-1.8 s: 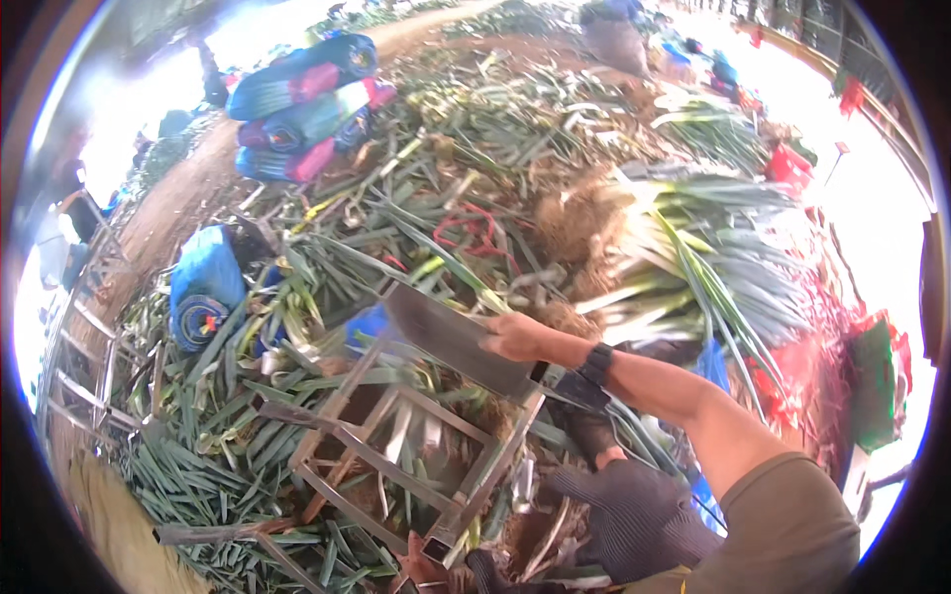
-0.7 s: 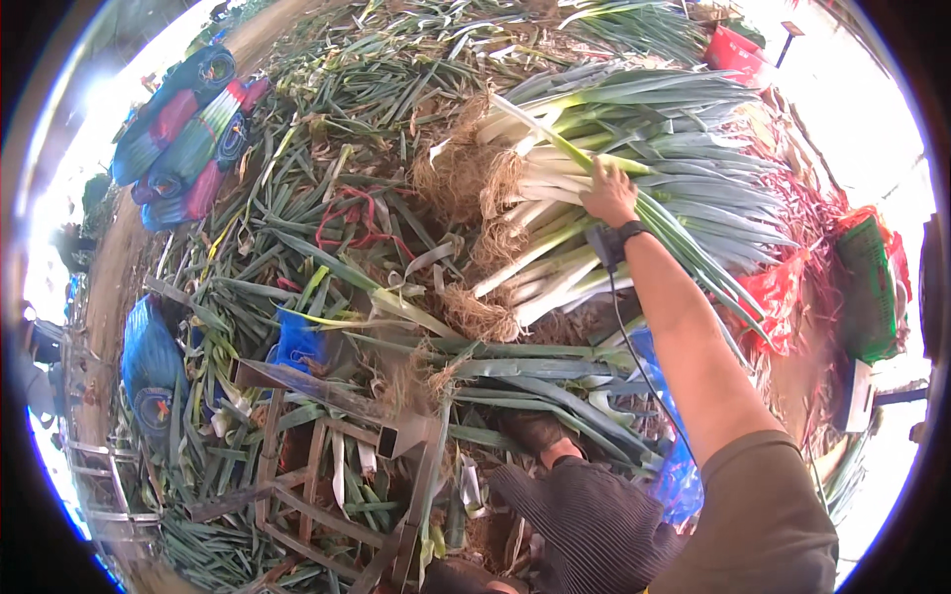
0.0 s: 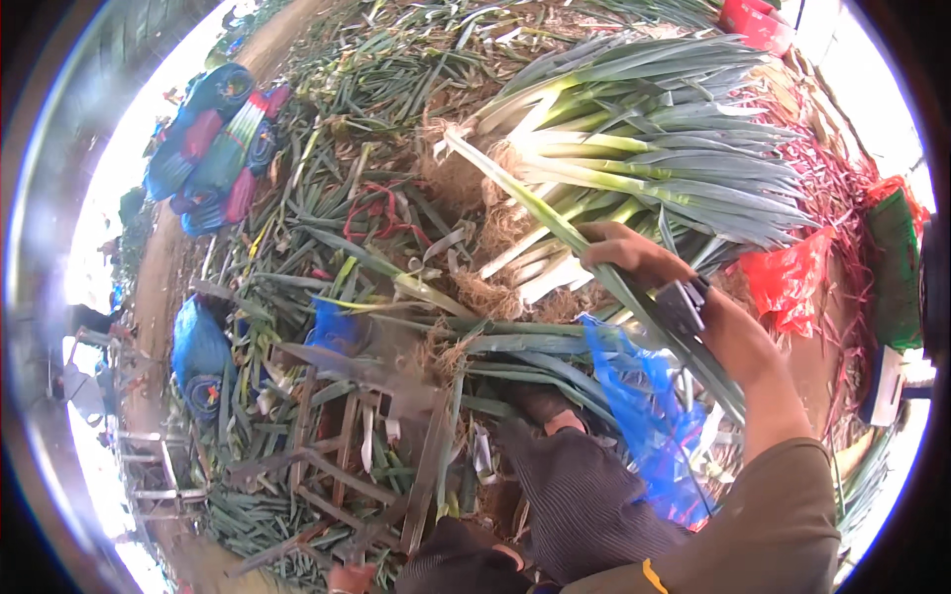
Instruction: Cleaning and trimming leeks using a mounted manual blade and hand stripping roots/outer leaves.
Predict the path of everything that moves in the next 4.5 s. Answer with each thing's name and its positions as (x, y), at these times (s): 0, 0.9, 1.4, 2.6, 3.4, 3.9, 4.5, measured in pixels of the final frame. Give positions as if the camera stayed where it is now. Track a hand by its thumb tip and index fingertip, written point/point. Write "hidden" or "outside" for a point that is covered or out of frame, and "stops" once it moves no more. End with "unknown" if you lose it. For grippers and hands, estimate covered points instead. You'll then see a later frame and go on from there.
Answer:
leek with slender stalk: (576, 241) (193, 581) (203, 546) (313, 525) (377, 505) (398, 488) (403, 484)
left hand: (375, 561)/(364, 553) (273, 489)/(266, 492) (381, 559)/(344, 534) (385, 566)/(380, 577) (366, 527)/(353, 521) (402, 505)/(394, 504) (392, 504)/(391, 502)
right hand: (595, 257)/(582, 248) (332, 386)/(326, 377) (230, 421)/(230, 400) (342, 507)/(319, 501) (406, 475)/(408, 460) (412, 480)/(412, 463) (581, 239)/(579, 235)

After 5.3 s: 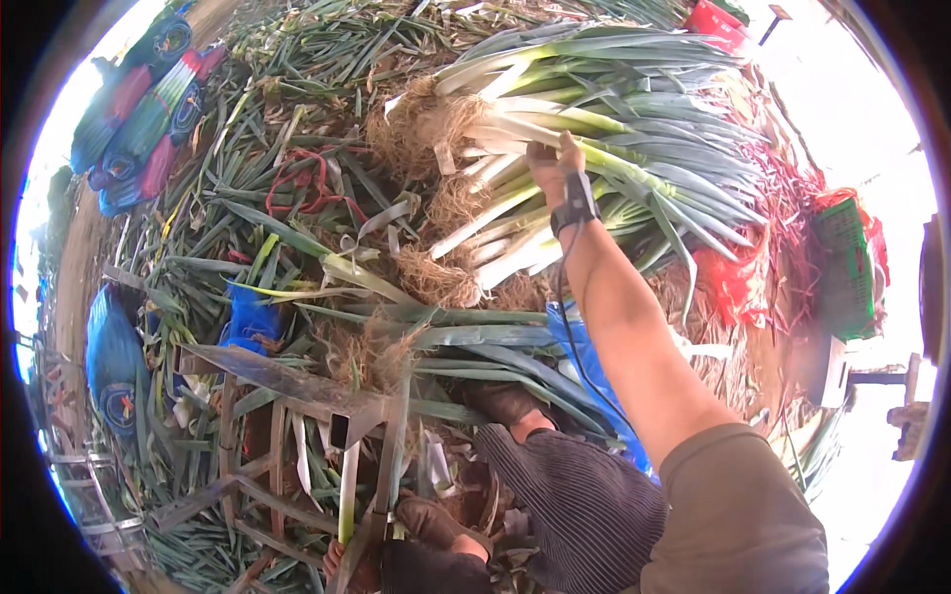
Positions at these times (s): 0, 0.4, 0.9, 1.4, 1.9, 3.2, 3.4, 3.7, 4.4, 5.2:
leek with roots: (594, 154) (630, 97) hidden (314, 533) (329, 532) (329, 525) (331, 517) (331, 512) (329, 540) (330, 528)
leek with roots: hidden hidden hidden hidden hidden (590, 147) (592, 149) (555, 147) (190, 423) (310, 502)
left hand: (347, 537)/(336, 538) (360, 535)/(343, 537) (349, 539)/(349, 537) (358, 532)/(350, 533) (319, 532)/(314, 533) (321, 537)/(317, 538) (324, 532)/(319, 532) (336, 523)/(334, 527) stops
right hand: (566, 132)/(553, 135) (618, 45)/(589, 25) (124, 529)/(82, 493) (339, 492)/(321, 498) (344, 509)/(330, 501) (540, 128)/(532, 137) (548, 120)/(540, 125) (515, 174)/(506, 175) (203, 459)/(172, 406) (318, 481)/(306, 473)

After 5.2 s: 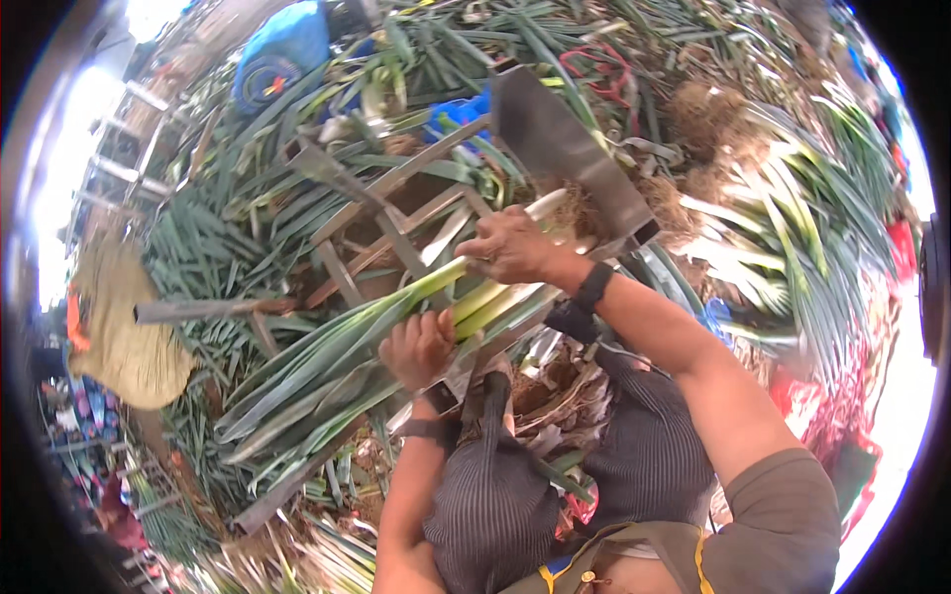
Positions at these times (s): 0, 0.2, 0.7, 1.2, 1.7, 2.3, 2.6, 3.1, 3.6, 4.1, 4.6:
leek with slender stalk: (468, 327) (467, 327) (466, 323) (459, 324) (486, 319) (462, 324) (462, 326) (468, 324) (470, 326) (468, 326) (460, 331)
leek with roots: (438, 279) (435, 284) (444, 292) (430, 291) (446, 290) (436, 295) (441, 296) (456, 291) (455, 290) (455, 292) (446, 295)
leek with roots: hidden hidden hidden (794, 243) (788, 236) (872, 156) hidden (88, 228) (401, 270) (382, 264) (412, 279)
left hand: (443, 312)/(432, 322) (437, 318)/(417, 312) (430, 304)/(419, 295) (416, 300)/(405, 295) (438, 296)/(424, 290) (427, 302)/(416, 300) (430, 299)/(420, 301) (452, 291)/(435, 297) (453, 291)/(435, 292) (451, 292)/(434, 297) (439, 311)/(426, 299)
right hand: (470, 268)/(463, 253) (462, 276)/(463, 266) (467, 292)/(458, 269) (744, 170)/(727, 160) (774, 202)/(763, 196) (782, 80)/(777, 74) (576, 58)/outside (332, 174)/(303, 104) (454, 268)/(430, 241) (440, 246)/(430, 231) (443, 271)/(443, 257)

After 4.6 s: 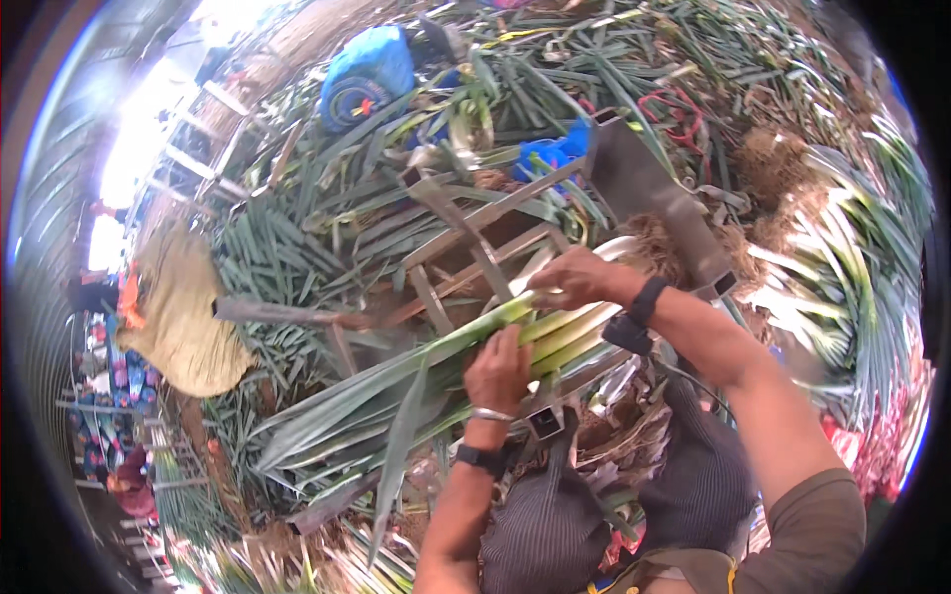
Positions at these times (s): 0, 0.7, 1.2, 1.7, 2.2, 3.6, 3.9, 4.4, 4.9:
leek with roots: (510, 312) (507, 319) (524, 310) (485, 316) (485, 315) (492, 314) (499, 321) (514, 317) (518, 316)
leek with thick stalk: hidden hidden (871, 254) (861, 274) (861, 280) (810, 420) (867, 349) (710, 190) (500, 287)
left hand: (527, 344)/(516, 332) (441, 329)/(426, 339) (491, 312)/(475, 308) (472, 314)/(454, 305) (469, 318)/(450, 306) (481, 308)/(458, 309) (499, 308)/(487, 313) (525, 301)/(511, 312) (532, 300)/(519, 315)
right hand: (534, 306)/(533, 292) (537, 310)/(549, 301) (565, 311)/(561, 295) (843, 217)/(836, 223) (853, 243)/(844, 241) (805, 398)/(800, 401) (880, 314)/(876, 324) (700, 282)/(672, 197) (540, 283)/(530, 261)

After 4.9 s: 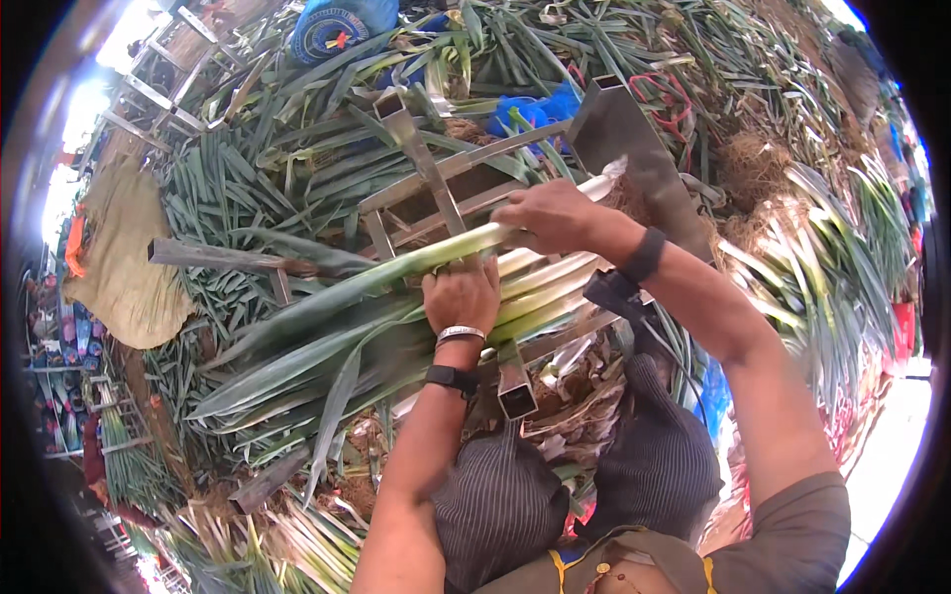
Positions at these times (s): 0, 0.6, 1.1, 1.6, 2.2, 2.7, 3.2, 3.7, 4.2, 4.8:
leek with thick stalk: (461, 245) (476, 247) (442, 261) (443, 264) (455, 255) (484, 243) hidden hidden hidden (477, 250)
large leek with bushy roots: hidden hidden hidden hidden hidden hidden hidden hidden (828, 245) (744, 331)
thin leek with long leaves: hidden hidden hidden hidden hidden hidden hidden (791, 220) (824, 258) (758, 309)
left hand: (491, 262)/(475, 277) (477, 273)/(464, 279) (371, 246)/(354, 252) (344, 272)/(325, 277) (209, 320)/(217, 331) (459, 239)/(444, 241) (442, 248)/(420, 241) (368, 260)/(388, 237) (398, 269)/(405, 236) (461, 229)/(444, 236)
right hand: (504, 245)/(495, 220) (502, 247)/(519, 232) (499, 250)/(518, 237) (501, 250)/(521, 238) (481, 250)/(498, 233) (482, 251)/(498, 243) (583, 171)/(597, 139) (792, 203)/(784, 202) (793, 301)/(784, 304) (699, 335)/(690, 339)

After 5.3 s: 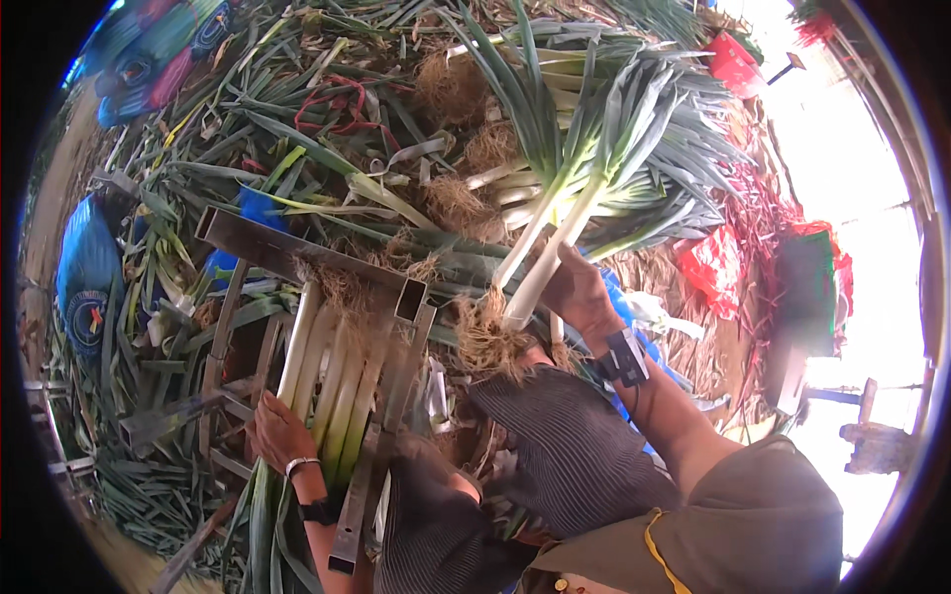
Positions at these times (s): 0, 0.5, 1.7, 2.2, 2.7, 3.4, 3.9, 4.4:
leek with thick stalk: (282, 407) (290, 408) (280, 426) (280, 425) (282, 424) (288, 420) (281, 431) (286, 421)
large leek with bushy roots: (584, 205) (500, 87) (245, 428) (260, 414) (262, 410) (264, 417) (251, 441) (260, 425)
leek with fanned leaves: (550, 200) (550, 200) (550, 200) (550, 200) (558, 198) (556, 142) hidden (229, 412)
left hand: (267, 395)/(268, 400) (276, 387)/(283, 397) (279, 399)/(266, 406) (258, 406)/(256, 423) (255, 405)/(250, 423) (271, 399)/(263, 416) stops
right hand: (558, 241)/(545, 230) (465, 267)/(409, 165) (273, 378)/(263, 361) (276, 386)/(275, 366) (521, 207)/(520, 197) (541, 142)/(528, 142) (115, 405)/(63, 275) (246, 381)/(232, 376)

